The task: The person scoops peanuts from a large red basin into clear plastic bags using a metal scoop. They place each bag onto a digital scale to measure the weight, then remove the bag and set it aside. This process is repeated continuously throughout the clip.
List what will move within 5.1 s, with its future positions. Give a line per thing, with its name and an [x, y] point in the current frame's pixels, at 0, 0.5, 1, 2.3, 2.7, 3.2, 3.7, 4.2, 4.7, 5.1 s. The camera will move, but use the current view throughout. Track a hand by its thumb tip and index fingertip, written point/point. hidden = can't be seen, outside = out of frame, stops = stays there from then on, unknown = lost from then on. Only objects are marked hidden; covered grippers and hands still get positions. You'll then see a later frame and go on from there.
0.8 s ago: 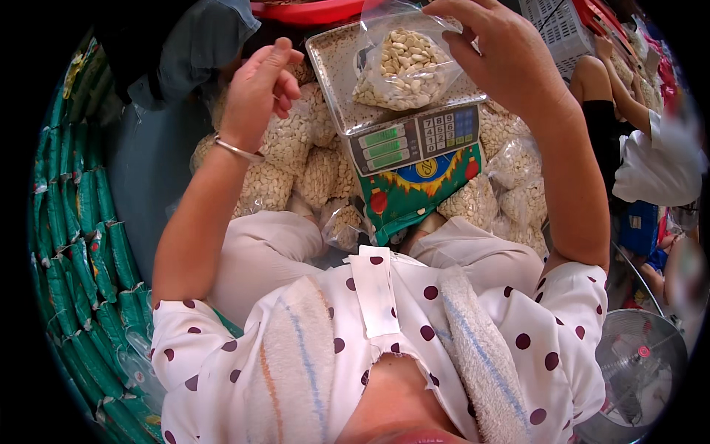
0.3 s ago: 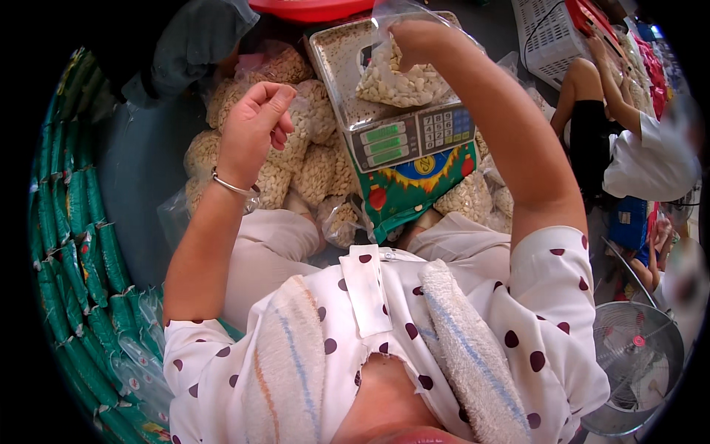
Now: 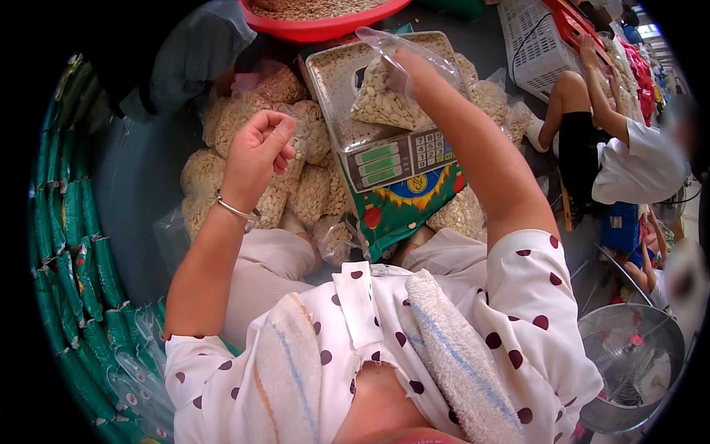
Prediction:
left hand: [289, 120]/[293, 126] [338, 214]/[341, 198] [327, 233]/[330, 221] [319, 242]/[334, 222] [330, 249]/[338, 229] [327, 237]/[332, 216] [318, 239]/[329, 224] [319, 244]/[329, 221] [325, 228]/[331, 208] [316, 260]/[331, 225]
right hand: [389, 80]/[389, 65] [420, 64]/[410, 58] [336, 232]/[338, 230] [420, 68]/[418, 67] [396, 75]/[388, 58] [402, 69]/[395, 63] [359, 236]/[360, 236] [336, 244]/[334, 242] [403, 142]/[395, 140] [421, 67]/[408, 59]

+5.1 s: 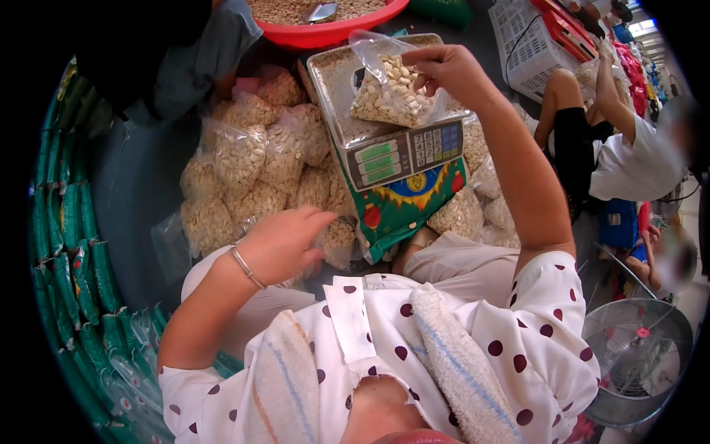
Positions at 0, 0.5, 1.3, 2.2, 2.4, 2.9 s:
clear plastic bag of peanuts: [394, 89] [395, 95] [395, 95] [422, 82] [475, 63] hidden
left hand: [317, 253]/[332, 217] [316, 207]/[328, 161] [326, 193]/[339, 150] [358, 148]/[376, 113] [259, 129]/[260, 102] [210, 149]/[185, 155]
right hand: [416, 62]/[404, 56] [421, 191]/[410, 188] [361, 234]/[352, 231] [452, 57]/[454, 53] [504, 36]/[507, 32] [514, 87]/[517, 82]

